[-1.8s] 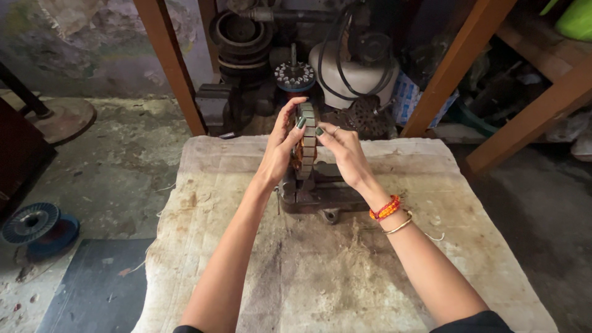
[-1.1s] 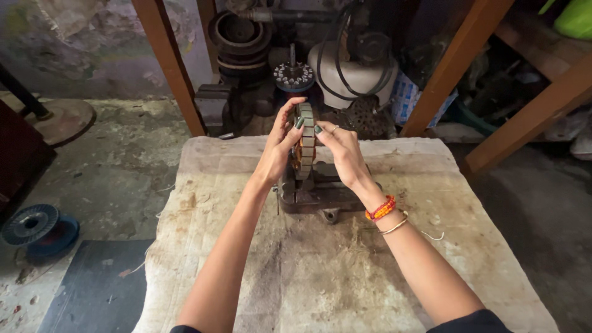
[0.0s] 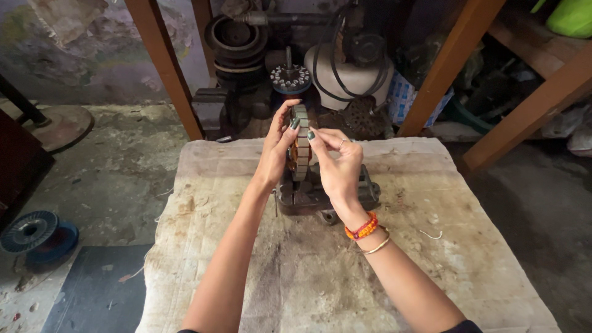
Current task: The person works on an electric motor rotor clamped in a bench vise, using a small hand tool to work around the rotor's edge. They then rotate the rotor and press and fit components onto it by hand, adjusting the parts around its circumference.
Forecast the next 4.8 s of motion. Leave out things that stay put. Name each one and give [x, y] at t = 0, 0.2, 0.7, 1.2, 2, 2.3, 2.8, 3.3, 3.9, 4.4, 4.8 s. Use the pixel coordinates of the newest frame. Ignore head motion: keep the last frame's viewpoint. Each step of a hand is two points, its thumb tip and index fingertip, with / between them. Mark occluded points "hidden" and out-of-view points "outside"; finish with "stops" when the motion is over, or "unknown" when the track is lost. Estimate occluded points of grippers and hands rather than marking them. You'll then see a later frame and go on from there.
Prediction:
motor rotor with copper windings: [300, 143] [299, 143] [300, 141] [303, 141] [303, 140] [303, 140] [303, 142] [304, 147] [302, 158] stops
left hand: [298, 127]/[297, 102] [296, 126]/[295, 101] [286, 124]/[292, 100] [297, 141]/[288, 115] [313, 171]/[293, 127] [307, 173]/[293, 130] [282, 167]/[257, 126] [307, 170]/[287, 101] [301, 143]/[287, 91] [305, 148]/[291, 100] [315, 140]/[315, 122]
right hand: [312, 137]/[311, 127] [311, 137]/[310, 126] [330, 117]/[318, 113] [315, 133]/[317, 150] [316, 162]/[316, 125] [316, 165]/[320, 121] [338, 152]/[336, 126] [328, 147]/[321, 142] [319, 127]/[316, 123] [323, 123]/[320, 118] [323, 118]/[320, 113]

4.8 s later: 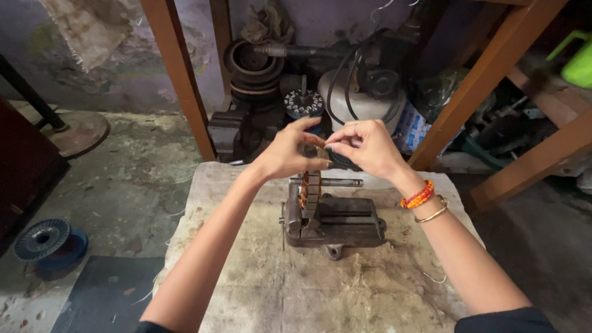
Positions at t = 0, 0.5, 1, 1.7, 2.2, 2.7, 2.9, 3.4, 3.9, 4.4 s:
left hand: [323, 166]/[325, 147] [320, 149]/[325, 142] [315, 149]/[321, 142] [296, 164]/[298, 159] [294, 162]/[296, 158] [292, 164]/[293, 160] [295, 157]/[296, 154] [317, 147]/[320, 140] [336, 156]/[343, 133] [281, 173]/[287, 153]
right hand: [334, 146]/[331, 141] [335, 169]/[329, 164] [335, 175]/[329, 168] [338, 179]/[328, 169] [338, 182]/[328, 169] [339, 182]/[328, 169] [338, 181]/[328, 169] [337, 180]/[329, 172] [333, 189]/[334, 184] [347, 184]/[342, 178]

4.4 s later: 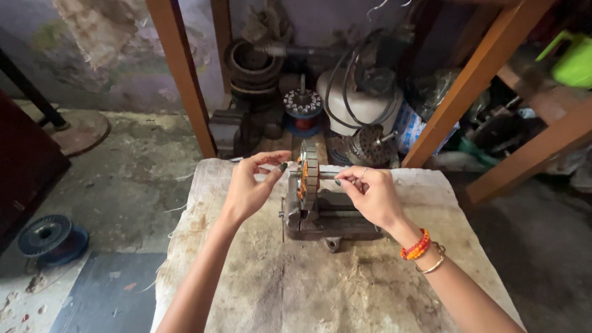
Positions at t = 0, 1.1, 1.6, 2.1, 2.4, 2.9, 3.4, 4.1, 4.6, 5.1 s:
left hand: [280, 170]/[286, 151] [317, 148]/[317, 134] [322, 146]/[319, 138] [309, 141]/[307, 136] [305, 142]/[302, 139] [308, 146]/[304, 144] [297, 158]/[295, 154] [295, 160]/[294, 161] [304, 164]/[300, 167] [315, 166]/[313, 167]
right hand: [345, 181]/[340, 176] [339, 136]/[336, 132] [336, 132]/[334, 127] [315, 174]/[290, 163] [350, 152]/[335, 159] [326, 174]/[319, 162] [332, 176]/[322, 165] [339, 174]/[323, 166] [351, 171]/[341, 165] [355, 165]/[349, 148]

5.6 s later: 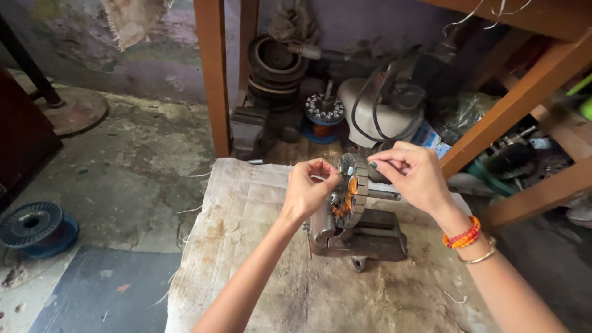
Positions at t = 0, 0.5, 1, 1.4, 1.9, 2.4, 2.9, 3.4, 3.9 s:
left hand: [337, 176]/[333, 178] [341, 179]/[338, 181] [344, 182]/[341, 184] [344, 181]/[342, 183] [344, 179]/[340, 184] [342, 178]/[338, 183] [337, 178]/[335, 183] [326, 192]/[334, 169] [322, 196]/[330, 169]
right hand: [379, 163]/[374, 158] [377, 154]/[372, 147] [381, 155]/[375, 147] [379, 153]/[374, 144] [377, 160]/[372, 154] [379, 167]/[372, 159] [377, 179]/[367, 173] [377, 195]/[367, 189] [375, 186]/[365, 176]

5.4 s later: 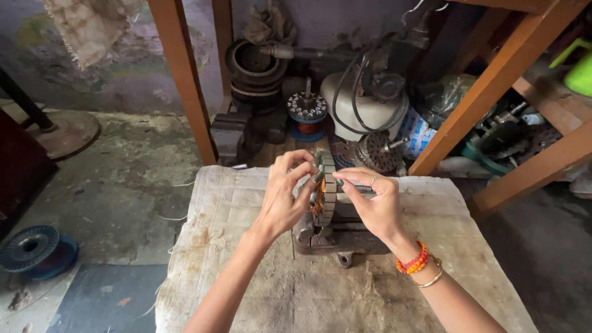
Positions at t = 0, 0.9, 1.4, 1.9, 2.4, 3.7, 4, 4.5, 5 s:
left hand: [315, 182]/[314, 173] [308, 181]/[305, 177] [305, 181]/[303, 176] [307, 183]/[305, 179] [309, 183]/[308, 179] [299, 186]/[300, 178] [295, 179]/[295, 178] [296, 176]/[292, 177] [302, 179]/[299, 178]
right hand: [345, 182]/[337, 175] [334, 175]/[326, 173] [332, 174]/[324, 174] [332, 172]/[326, 173] [331, 173]/[327, 175] [341, 182]/[327, 174] [331, 204]/[323, 175] [344, 189]/[340, 173] [342, 178]/[332, 172]

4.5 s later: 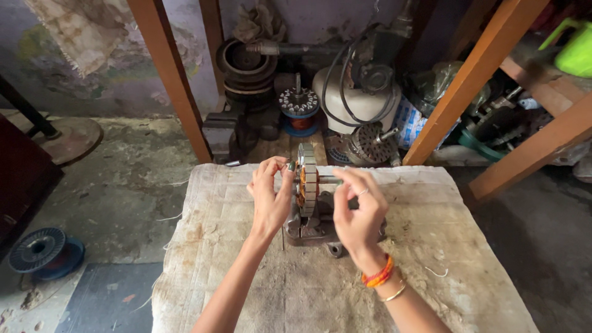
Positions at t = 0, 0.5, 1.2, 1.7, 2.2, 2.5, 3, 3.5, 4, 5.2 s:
left hand: [290, 171]/[287, 172] [297, 174]/[294, 173] [300, 183]/[292, 152] [319, 192]/[301, 158] [318, 195]/[300, 157] [319, 195]/[299, 156] [312, 203]/[302, 170] [312, 207]/[302, 172] [315, 209]/[300, 173] [299, 189]/[299, 174]
right hand: [337, 182]/[332, 166] [337, 171]/[327, 166] [362, 180]/[352, 174] [364, 187]/[361, 176] [337, 186]/[335, 165] [329, 184]/[323, 176] [312, 195]/[320, 170] [313, 198]/[325, 166] [328, 189]/[323, 167] [326, 184]/[318, 175]

